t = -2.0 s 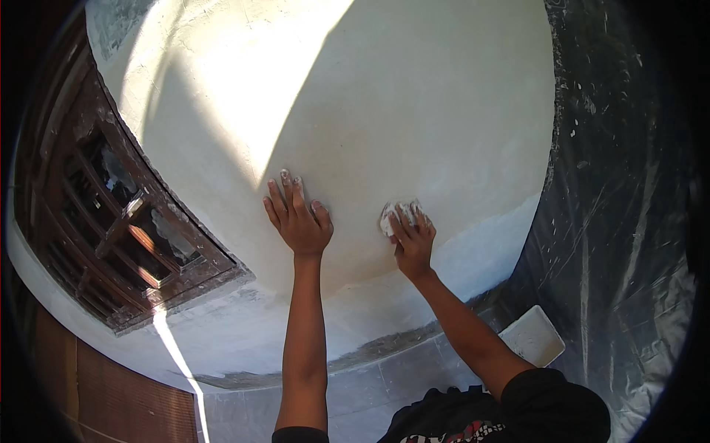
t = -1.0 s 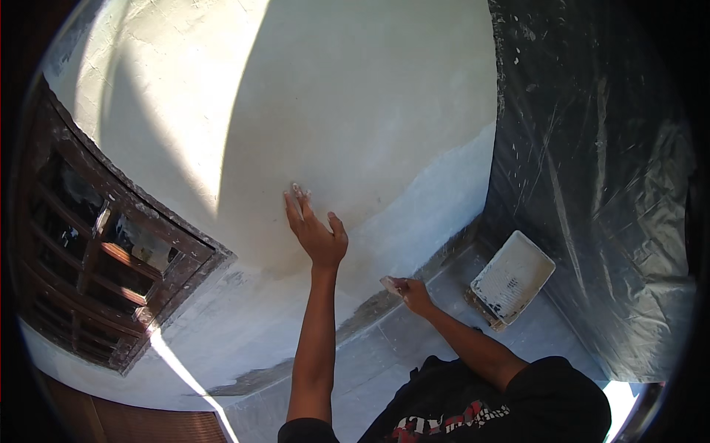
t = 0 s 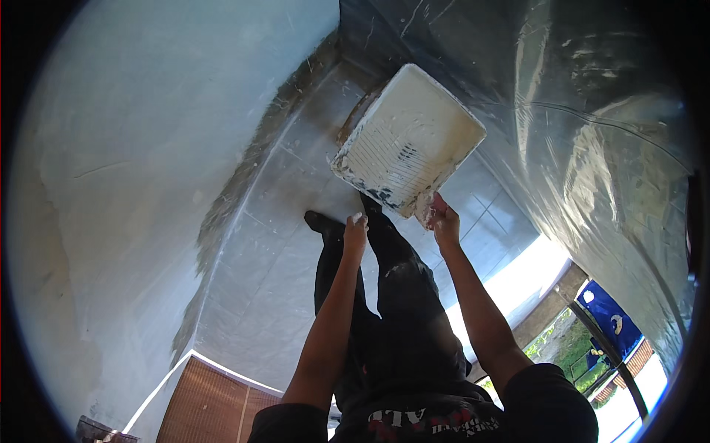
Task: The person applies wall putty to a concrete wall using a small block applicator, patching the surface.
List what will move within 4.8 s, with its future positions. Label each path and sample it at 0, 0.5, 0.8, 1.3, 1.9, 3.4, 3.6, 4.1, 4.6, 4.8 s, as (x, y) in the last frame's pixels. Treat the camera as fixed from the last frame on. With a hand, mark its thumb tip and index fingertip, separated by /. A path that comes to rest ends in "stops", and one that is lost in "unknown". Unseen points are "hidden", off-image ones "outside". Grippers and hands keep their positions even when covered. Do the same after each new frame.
small red putty-covered applicator: (428, 209) (393, 148) (386, 166) (384, 166) (389, 189) hidden hidden hidden hidden hidden
left hand: (363, 216)/(359, 213) (359, 185)/(362, 188) (355, 187)/(363, 183) stops
right hand: (432, 209)/(430, 197) (396, 160)/(392, 141) (385, 174)/(384, 154) (380, 174)/(381, 154) (387, 198)/(388, 179) unknown

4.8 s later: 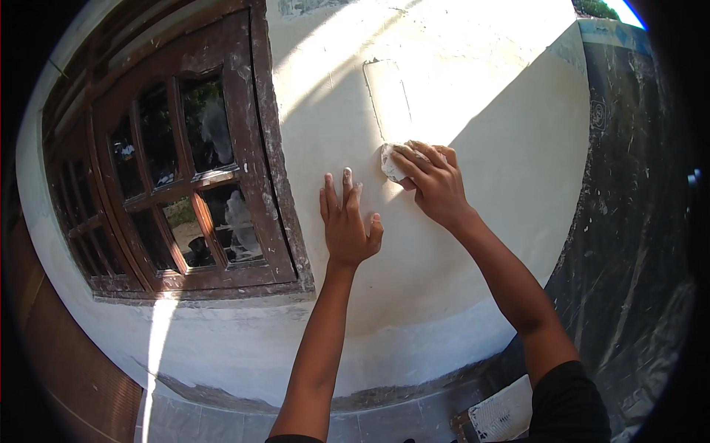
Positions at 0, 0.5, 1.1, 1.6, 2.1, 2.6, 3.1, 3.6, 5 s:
small red putty-covered applicator: (401, 163) (412, 166) (392, 172) (374, 103) (399, 68) (443, 126) (431, 207) (414, 178) (422, 228)
right hand: (409, 165)/(396, 146) (415, 177)/(405, 154) (395, 188)/(384, 162) (387, 123)/(370, 97) (415, 95)/(397, 67) (449, 145)/(437, 117) (431, 217)/(425, 193) (416, 193)/(408, 168) (425, 235)/(418, 212)

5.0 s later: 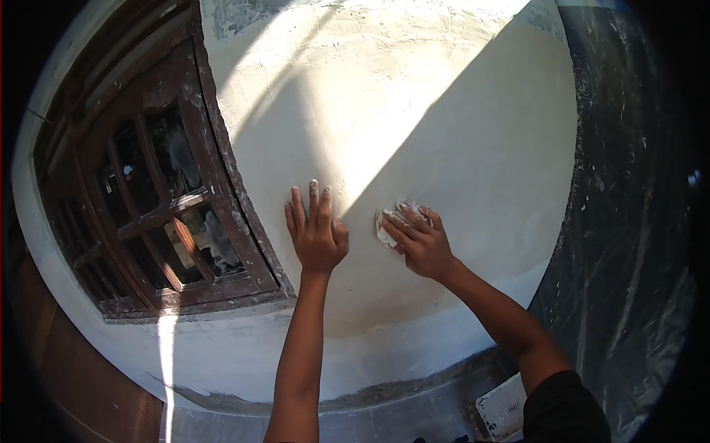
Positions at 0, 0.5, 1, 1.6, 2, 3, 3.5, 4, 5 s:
small red putty-covered applicator: (394, 226) (394, 113) (401, 89) (376, 131) (362, 191) (447, 364) (507, 411) (513, 419) (510, 410)
left hand: (335, 221)/(327, 191) (333, 221)/(326, 191) (335, 221)/(328, 192) (334, 243)/(333, 215) (333, 243)/(323, 216) (414, 336)/(397, 318) (481, 412)/(471, 407) (475, 426)/(470, 433) unknown
right hand: (399, 232)/(387, 211) (402, 132)/(391, 106) (411, 112)/(393, 82) (387, 145)/(370, 119) (367, 209)/(355, 185) (450, 370)/(446, 360) (513, 412)/(515, 404) (512, 421)/(512, 414) (503, 419)/(506, 411)

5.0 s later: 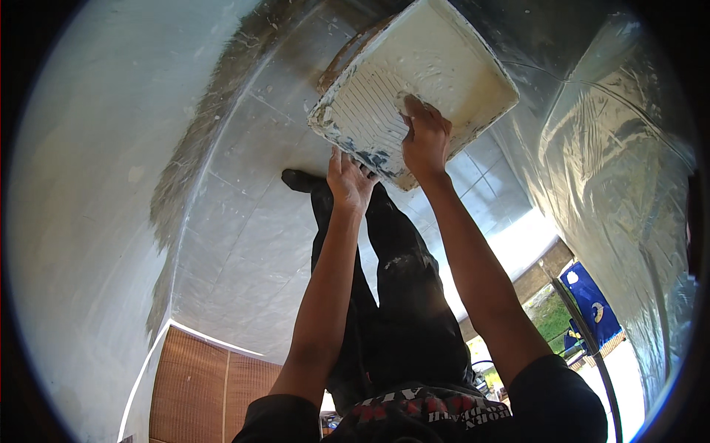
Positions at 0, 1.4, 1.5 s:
small red putty-covered applicator: (410, 107) (397, 173) (395, 174)
right hand: (403, 131)/(401, 110) (392, 184)/(397, 162) (390, 187)/(394, 166)

